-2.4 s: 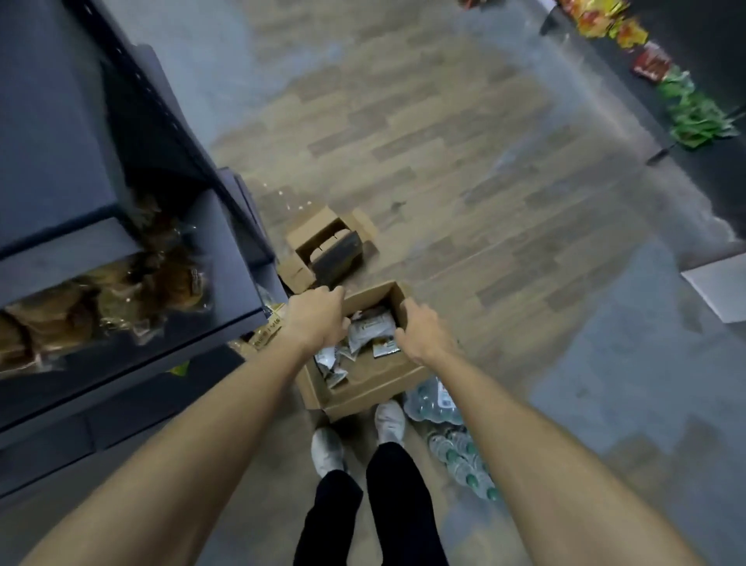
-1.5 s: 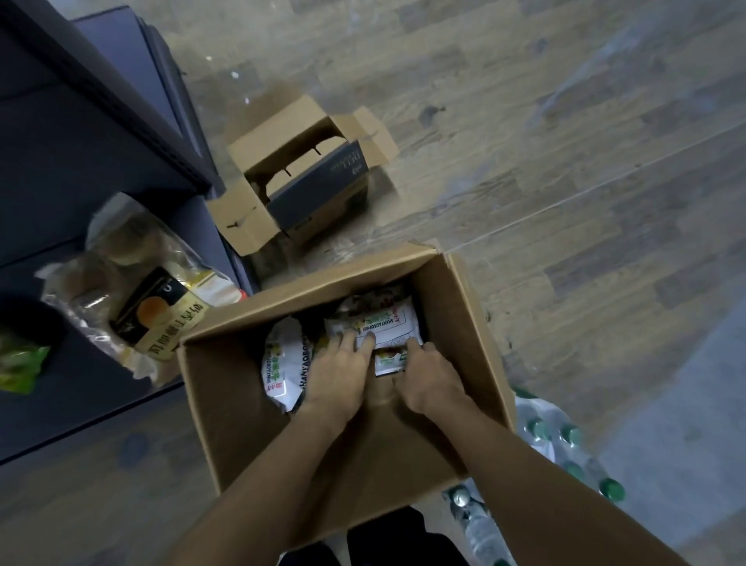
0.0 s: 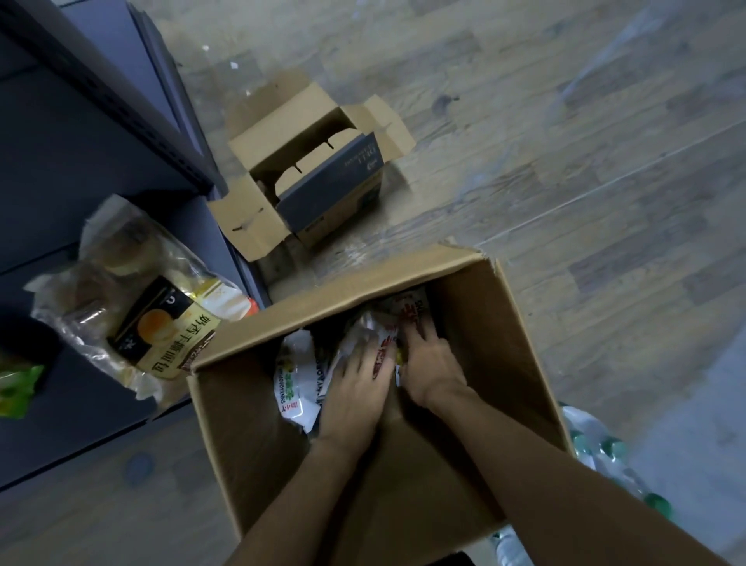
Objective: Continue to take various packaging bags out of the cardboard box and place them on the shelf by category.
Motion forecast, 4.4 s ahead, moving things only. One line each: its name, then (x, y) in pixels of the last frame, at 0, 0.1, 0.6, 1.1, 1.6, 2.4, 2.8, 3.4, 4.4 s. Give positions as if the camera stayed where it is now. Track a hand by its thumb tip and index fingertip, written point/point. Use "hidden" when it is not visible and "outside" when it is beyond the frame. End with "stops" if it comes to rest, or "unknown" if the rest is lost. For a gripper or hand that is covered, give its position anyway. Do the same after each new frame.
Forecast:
white yam chip bag: (366, 341) (368, 336) (372, 341) (358, 437) hidden hidden hidden hidden hidden
white yam chip bag: (410, 333) (409, 333) (412, 344) (485, 424) hidden hidden hidden hidden hidden
left hand: (375, 380)/(383, 351) (370, 367)/(374, 338) (374, 378)/(377, 331) (380, 430)/(374, 340) unknown
right hand: (402, 357)/(402, 312) (404, 347)/(405, 301) (407, 331)/(409, 301) (471, 422)/(482, 323) unknown

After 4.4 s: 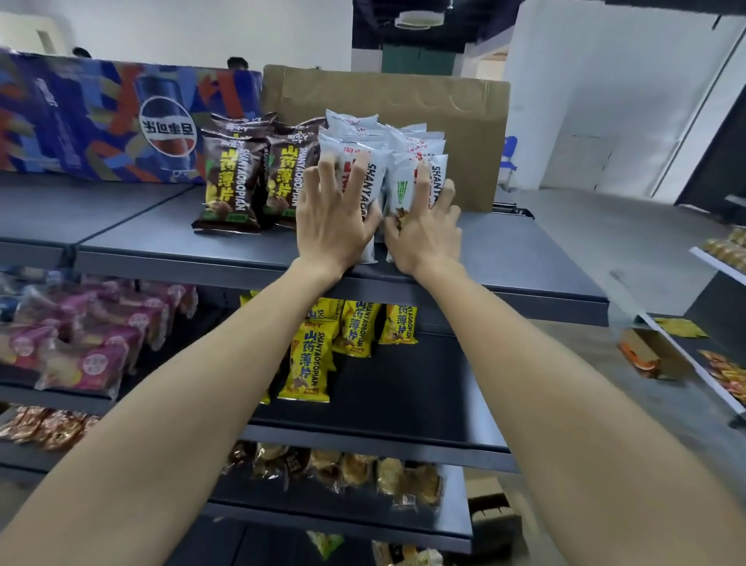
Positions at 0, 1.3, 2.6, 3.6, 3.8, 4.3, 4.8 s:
left hand: (369, 199)/(355, 160) (454, 375)/(449, 348) outside outside outside outside outside
right hand: (389, 214)/(424, 166) (536, 411)/(557, 338) outside outside outside outside outside

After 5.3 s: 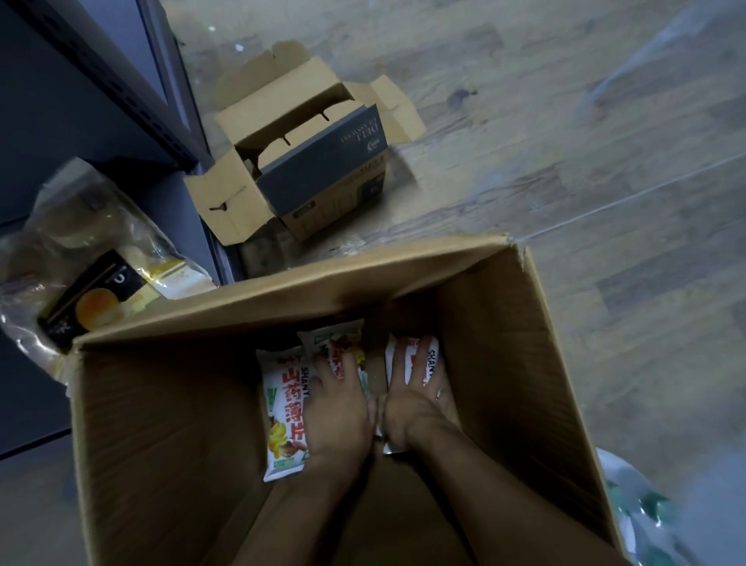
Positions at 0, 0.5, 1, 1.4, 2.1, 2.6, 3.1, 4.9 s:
white yam chip bag: (340, 371) (308, 467) hidden hidden hidden hidden hidden hidden
white yam chip bag: (413, 383) (438, 434) hidden hidden hidden hidden hidden hidden
left hand: (373, 394)/(342, 351) (309, 508)/(272, 388) unknown
right hand: (374, 424)/(402, 338) (429, 451)/(431, 367) unknown

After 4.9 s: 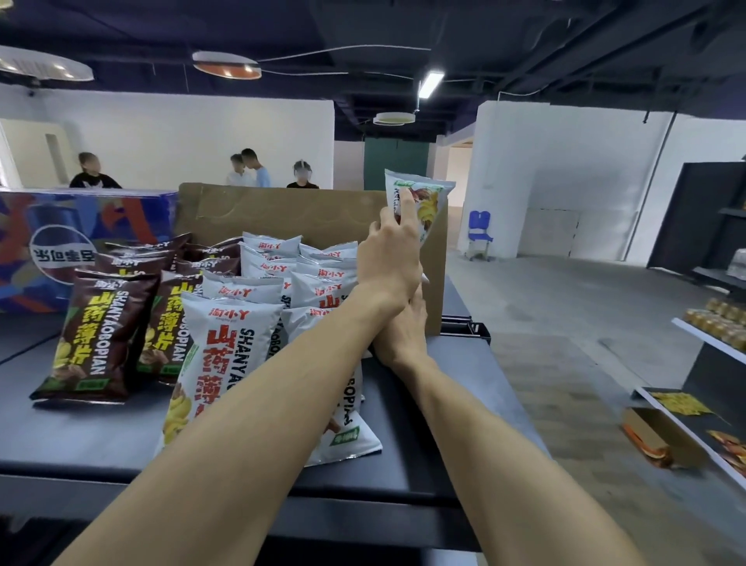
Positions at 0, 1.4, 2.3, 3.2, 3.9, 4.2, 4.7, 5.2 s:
white yam chip bag: (416, 216) (498, 314) (414, 299) (398, 293) (406, 318) stops
left hand: (416, 254)/(404, 188) (453, 321)/(461, 297) (368, 283)/(383, 250) (370, 272)/(377, 259) (435, 374)/(436, 345) (522, 509)/(503, 464) outside outside
right hand: (368, 312)/(389, 274) (514, 346)/(532, 296) (398, 316)/(419, 266) (370, 324)/(388, 278) (521, 405)/(523, 372) (673, 513)/(657, 457) outside outside

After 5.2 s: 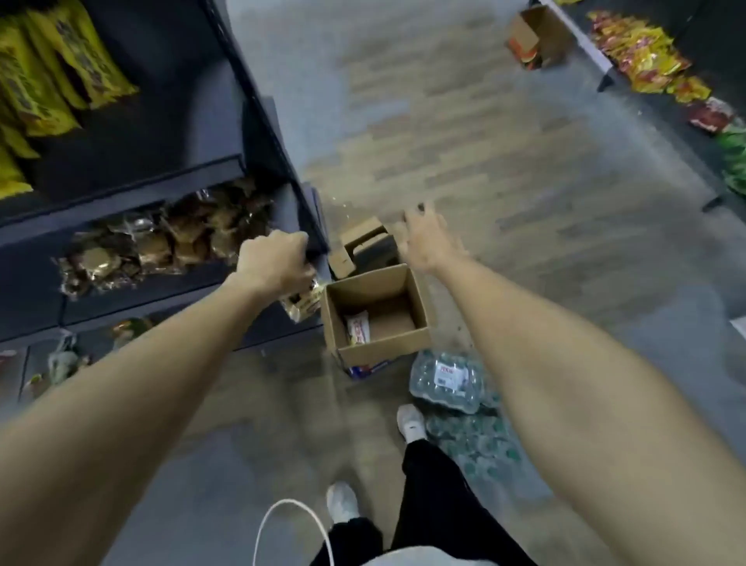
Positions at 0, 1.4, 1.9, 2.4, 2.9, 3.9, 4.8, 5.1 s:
white yam chip bag: (358, 328) (358, 328) (364, 322) (370, 314) (378, 276) (181, 52) outside outside
left hand: (315, 260)/(300, 253) (351, 315)/(350, 310) (357, 314)/(354, 309) (351, 310)/(351, 302) (334, 277)/(334, 268) (87, 116)/(71, 85) outside outside
right hand: (402, 241)/(406, 218) (354, 330)/(357, 316) unknown

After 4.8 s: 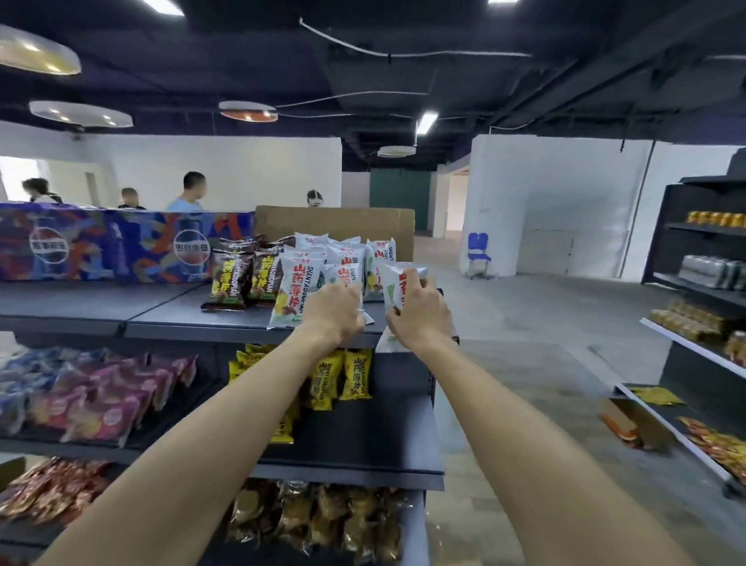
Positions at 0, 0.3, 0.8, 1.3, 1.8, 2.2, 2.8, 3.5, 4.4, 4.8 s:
white yam chip bag: (400, 301) (390, 286) (385, 277) (384, 281) stops
left hand: (361, 306)/(354, 294) (344, 295)/(336, 281) (347, 311)/(351, 285) (338, 298)/(352, 272) (345, 303)/(356, 263) (345, 300)/(355, 262) (335, 312)/(347, 277) (288, 314)/(305, 274) (279, 327)/(293, 286) (241, 323)/(249, 291)
right hand: (390, 308)/(407, 276) (378, 288)/(393, 262) (386, 286)/(387, 257) (384, 288)/(386, 262) (377, 294)/(384, 262) (373, 287)/(383, 263) (376, 289)/(381, 267) (344, 316)/(335, 288) (342, 315)/(336, 289) (299, 288)/(300, 267)

